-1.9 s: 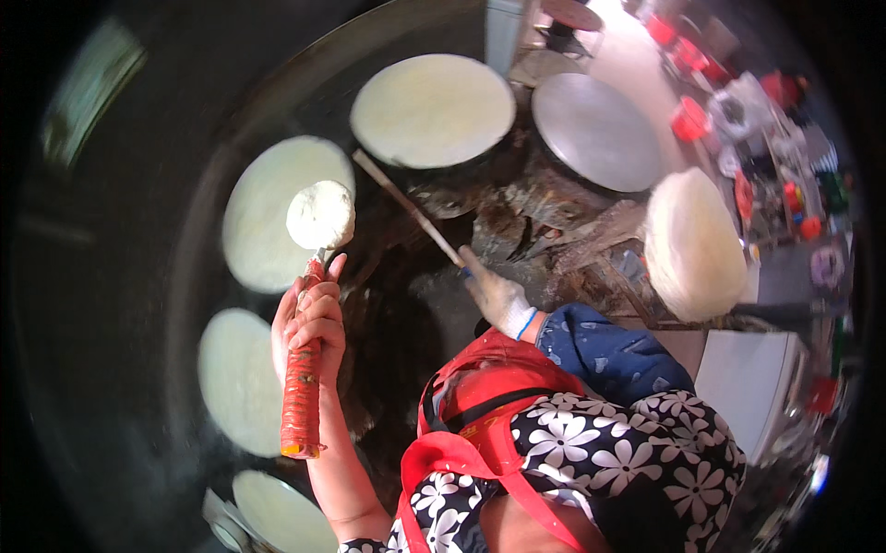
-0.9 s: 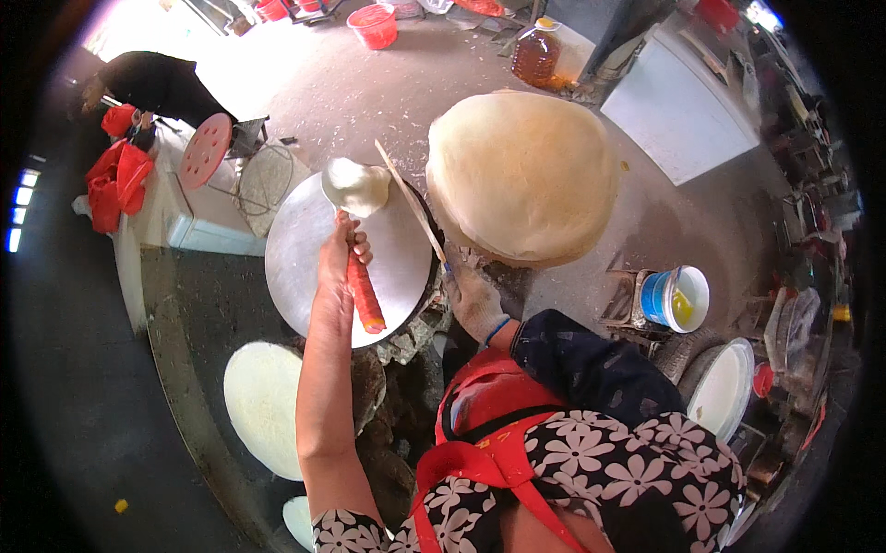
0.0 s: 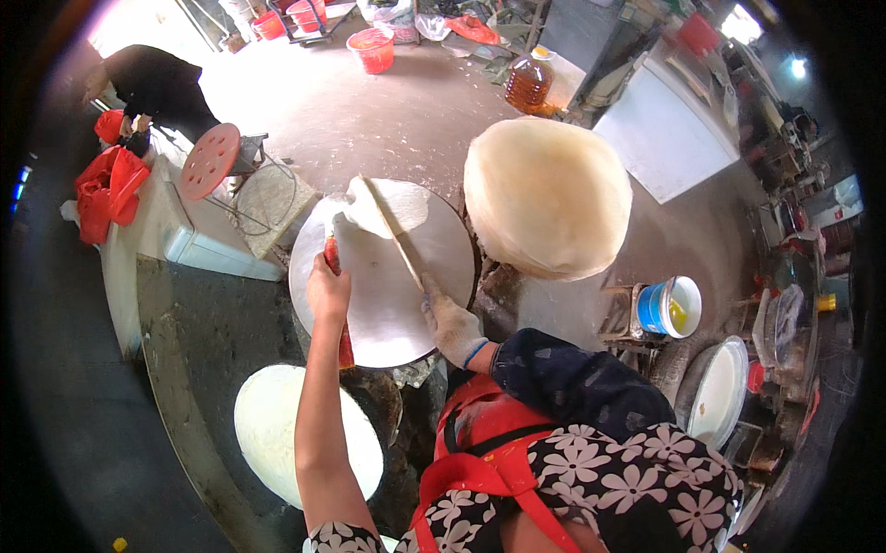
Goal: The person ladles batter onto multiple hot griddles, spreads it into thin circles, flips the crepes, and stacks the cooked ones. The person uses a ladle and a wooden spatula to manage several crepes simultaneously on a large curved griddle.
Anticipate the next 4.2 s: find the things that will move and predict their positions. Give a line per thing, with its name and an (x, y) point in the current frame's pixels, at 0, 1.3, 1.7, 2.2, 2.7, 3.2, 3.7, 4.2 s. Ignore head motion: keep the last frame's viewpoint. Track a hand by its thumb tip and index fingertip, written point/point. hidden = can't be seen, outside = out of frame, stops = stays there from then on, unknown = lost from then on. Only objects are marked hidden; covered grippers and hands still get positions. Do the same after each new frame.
metal ladle with red handle: (334, 270) (313, 360) (327, 380) (387, 409) (407, 410) (369, 487) (402, 487) (405, 464)
long wooden spatula: (399, 241) (371, 297) (331, 257) (365, 259) (392, 292) (412, 356) (402, 366) (437, 349)
left hand: (338, 271)/(327, 260) (322, 362)/(300, 346) (336, 387)/(314, 368) (401, 417)/(376, 401) (422, 412)/(400, 400) (383, 479)/(362, 463) (410, 478)/(405, 466) (411, 454)/(409, 441)
right hand: (428, 311)/(427, 276) (442, 321)/(418, 296) (399, 268)/(374, 251) (433, 270)/(409, 250) (482, 318)/(457, 291) (452, 386)/(437, 355) (469, 397)/(448, 367) (504, 371)/(490, 346)

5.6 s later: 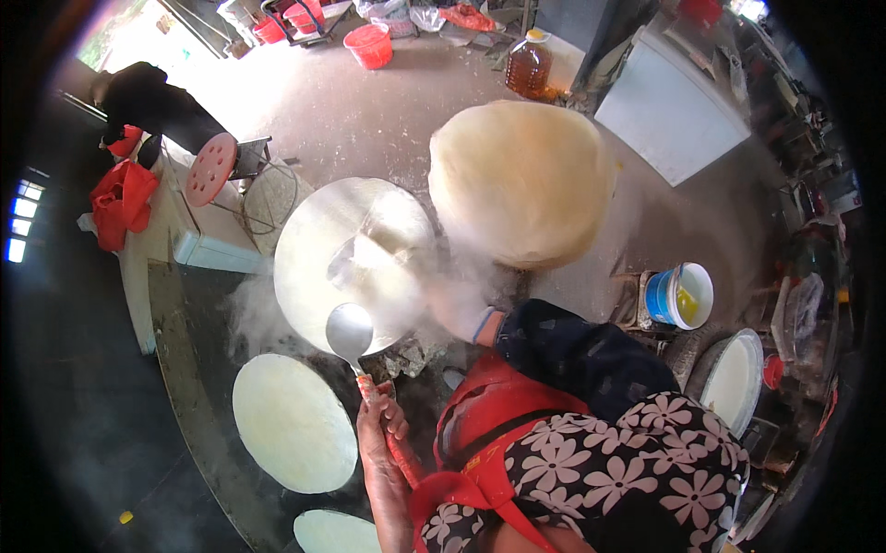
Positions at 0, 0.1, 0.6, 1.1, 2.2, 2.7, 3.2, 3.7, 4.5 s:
metal ladle with red handle: (371, 397) (373, 402) (379, 405) (343, 353) (358, 391) (415, 500) outside outside (678, 504)
long wooden spatula: (401, 260) (430, 241) (431, 251) (425, 271) (416, 291) (419, 250) (356, 475) outside outside
left hand: (382, 396)/(386, 383) (383, 403)/(388, 388) (381, 397)/(392, 385) (332, 330)/(343, 334) (338, 379)/(355, 354) (400, 497)/(403, 464) outside outside (680, 505)/(666, 519)
right hand: (435, 290)/(424, 260) (449, 275)/(444, 243) (452, 303)/(447, 285) (443, 301)/(440, 292) (441, 298)/(419, 270) (454, 271)/(427, 249) (421, 453)/(394, 447) outside outside

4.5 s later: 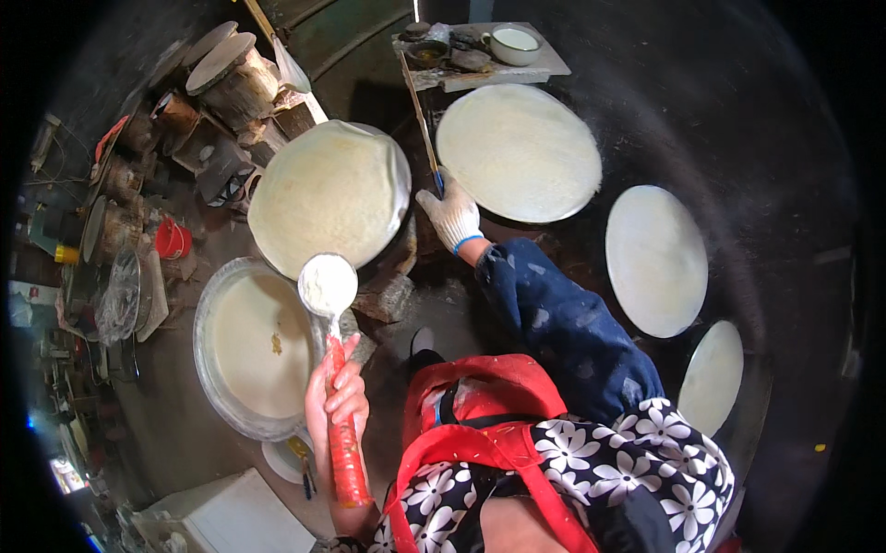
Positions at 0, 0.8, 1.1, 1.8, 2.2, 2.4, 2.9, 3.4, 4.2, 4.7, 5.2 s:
metal ladle with red handle: (336, 371) (264, 327) (367, 287) (367, 324) (331, 350) (336, 373) (295, 352) (161, 328) (206, 404) (195, 382) (92, 391)
long wooden spatula: (422, 127) (416, 92) (659, 257) outside outside (433, 552) (520, 488) (252, 234) (168, 356) (182, 364) (90, 355)
thin round crepe: (327, 196) (338, 183) (544, 298) outside outside outside outside hidden hidden hidden hidden
left hand: (326, 356)/(355, 334) (257, 310)/(287, 298) (367, 271)/(403, 280) (375, 310)/(389, 347) (332, 329)/(353, 376) (335, 352)/(358, 396) (299, 334)/(332, 364) (157, 318)/(174, 306) (195, 398)/(206, 397) (186, 381)/(190, 373) (82, 391)/(81, 372)
right hand: (420, 192)/(442, 167) (400, 175)/(426, 143) (588, 331)/(624, 314) outside outside outside (450, 525)/(484, 532) (281, 321)/(282, 291) (178, 351)/(182, 347) (188, 360)/(197, 359) (101, 343)/(108, 345)

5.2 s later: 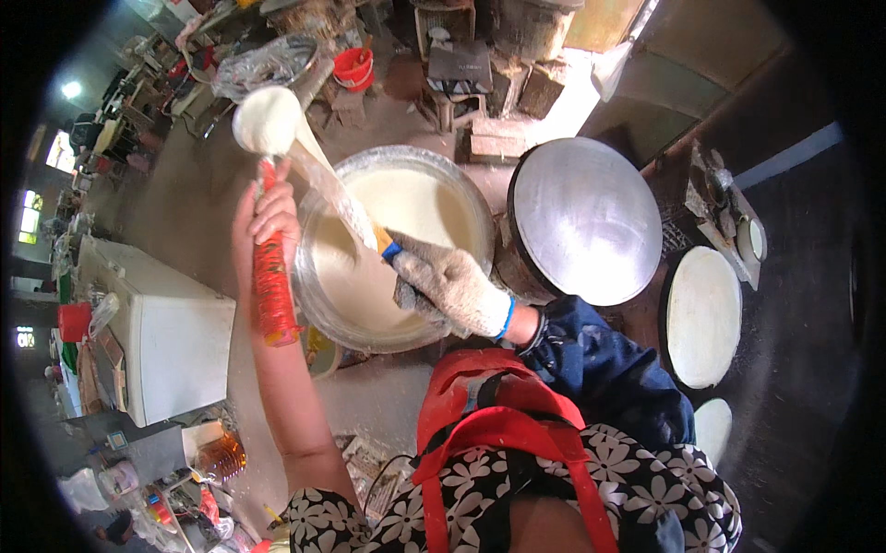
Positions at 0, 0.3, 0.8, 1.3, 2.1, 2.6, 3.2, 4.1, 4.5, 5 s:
metal ladle with red handle: (270, 207) (176, 142) (373, 172) (522, 202) (612, 210) (577, 183) (567, 190) (514, 217) (510, 186) (502, 190)
long wooden spatula: (342, 200) (313, 65) (510, 143) (622, 285) (653, 269) (626, 220) (625, 224) (611, 205) (597, 219) (580, 223)
left hand: (252, 181)/(285, 158) (165, 96)/(204, 82) (372, 148)/(417, 157) (526, 186)/(561, 207) (631, 199)/(623, 203) (587, 187)/(587, 169) (573, 192)/(570, 180) (518, 221)/(521, 207) (521, 193)/(517, 174) (503, 198)/(507, 170)
right hand: (398, 260)/(387, 234) (411, 160)/(399, 90) (579, 233)/(565, 185) (652, 380)/(656, 345) (628, 338)/(650, 315) (600, 275)/(617, 260) (603, 284)/(623, 269) (607, 275)/(626, 254) (597, 281)/(607, 255) (581, 298)/(595, 264)

